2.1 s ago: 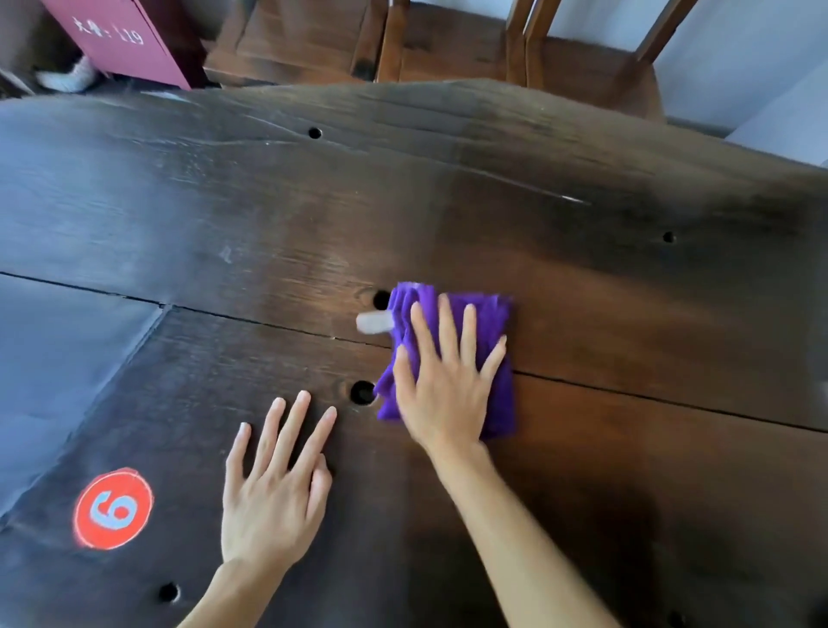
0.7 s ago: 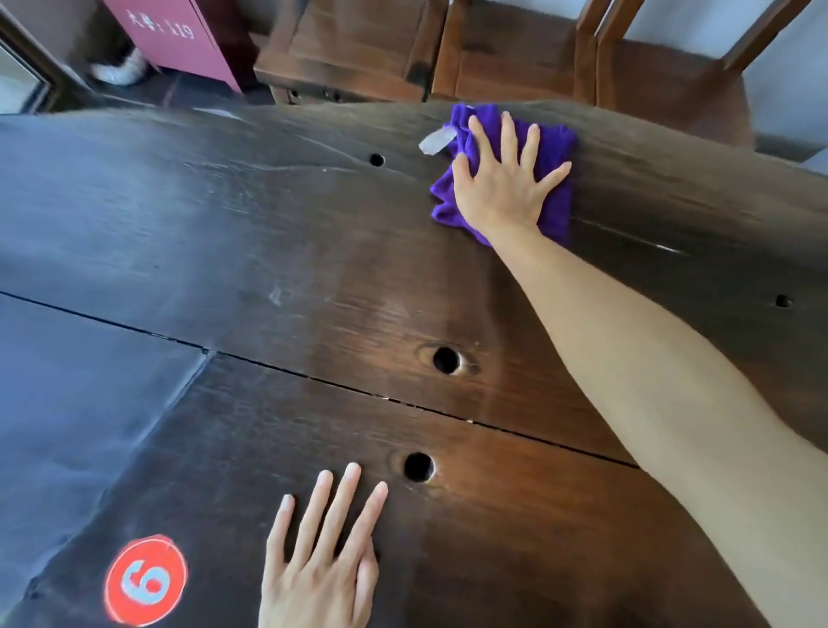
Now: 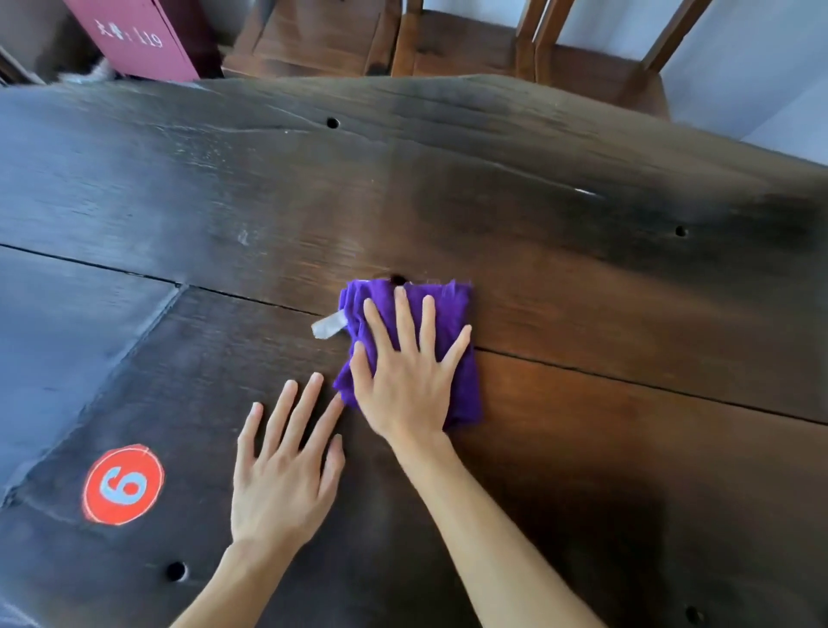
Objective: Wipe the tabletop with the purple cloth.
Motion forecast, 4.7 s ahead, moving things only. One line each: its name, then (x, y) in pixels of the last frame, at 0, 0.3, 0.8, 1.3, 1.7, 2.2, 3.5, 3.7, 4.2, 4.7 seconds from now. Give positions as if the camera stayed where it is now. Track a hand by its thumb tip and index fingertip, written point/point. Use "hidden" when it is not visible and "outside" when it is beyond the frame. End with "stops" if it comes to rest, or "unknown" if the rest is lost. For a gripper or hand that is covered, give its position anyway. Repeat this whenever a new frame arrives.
purple cloth: (409, 351) (428, 481) (444, 595) (487, 399) (492, 349) (497, 351) (495, 352) (497, 352) (508, 341) (647, 276)
left hand: (331, 443)/(331, 398) (328, 444)/(333, 392) (331, 446)/(336, 396) (332, 445)/(335, 395) (332, 444)/(335, 394) (409, 341)/(412, 356) (459, 336)/(458, 307) (471, 329)/(462, 301) (467, 333)/(465, 292) (599, 278)/(597, 228)
right hand: (363, 344)/(374, 302) (375, 481)/(395, 422) (377, 606)/(403, 528) (427, 381)/(445, 333) (433, 333)/(454, 288) (570, 312)/(568, 307) (546, 340)/(556, 346) (552, 341)/(558, 342) (566, 319)/(559, 304) (706, 262)/(692, 244)

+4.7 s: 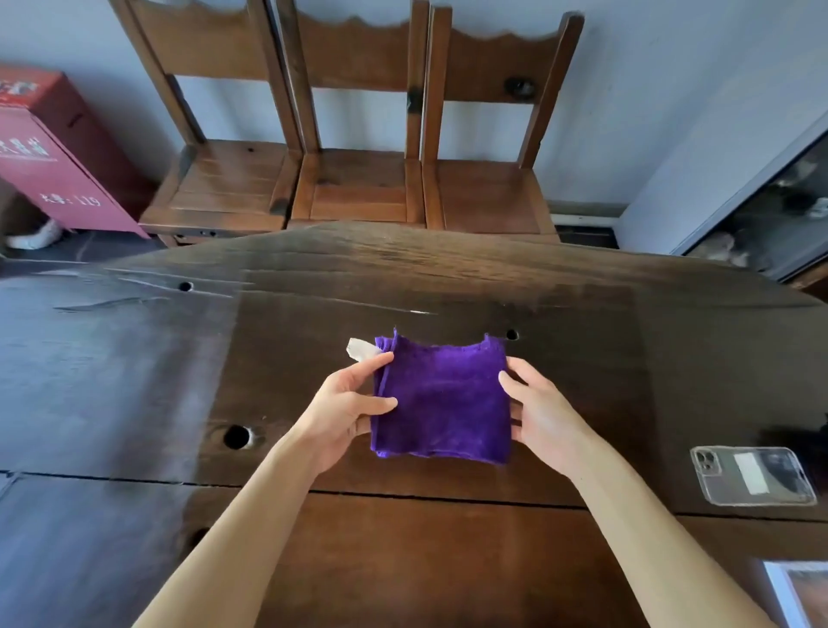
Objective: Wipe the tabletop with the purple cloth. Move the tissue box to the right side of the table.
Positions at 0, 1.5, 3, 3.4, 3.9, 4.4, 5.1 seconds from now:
purple cloth: (442, 399) (524, 316) (532, 315) stops
left hand: (391, 412)/(394, 360) (525, 320)/(512, 286) outside outside unknown
right hand: (494, 378)/(489, 358) (535, 321)/(536, 291) outside outside unknown

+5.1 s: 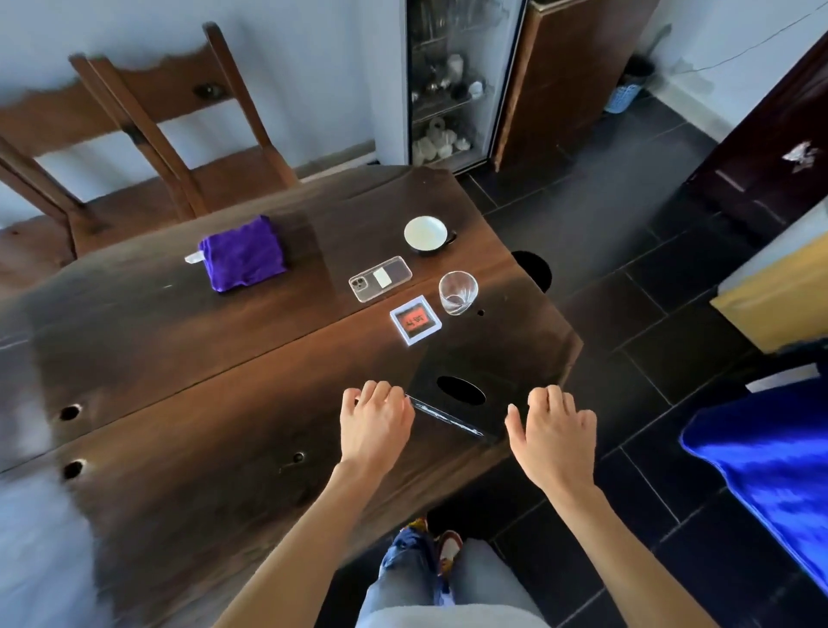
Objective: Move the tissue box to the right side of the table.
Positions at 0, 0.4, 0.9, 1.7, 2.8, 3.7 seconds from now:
black tissue box: (459, 395) (459, 395) (463, 395) (463, 374) (468, 369) (470, 369)
left hand: (398, 401)/(392, 412) (422, 375)/(407, 370) (441, 375)/(419, 373) (439, 369)/(419, 382) (446, 370)/(428, 387) (445, 372)/(431, 388)
right hand: (518, 406)/(541, 417) (504, 415)/(534, 411) (488, 393)/(518, 399) (487, 362)/(509, 344) (490, 352)/(503, 332) (493, 352)/(503, 329)

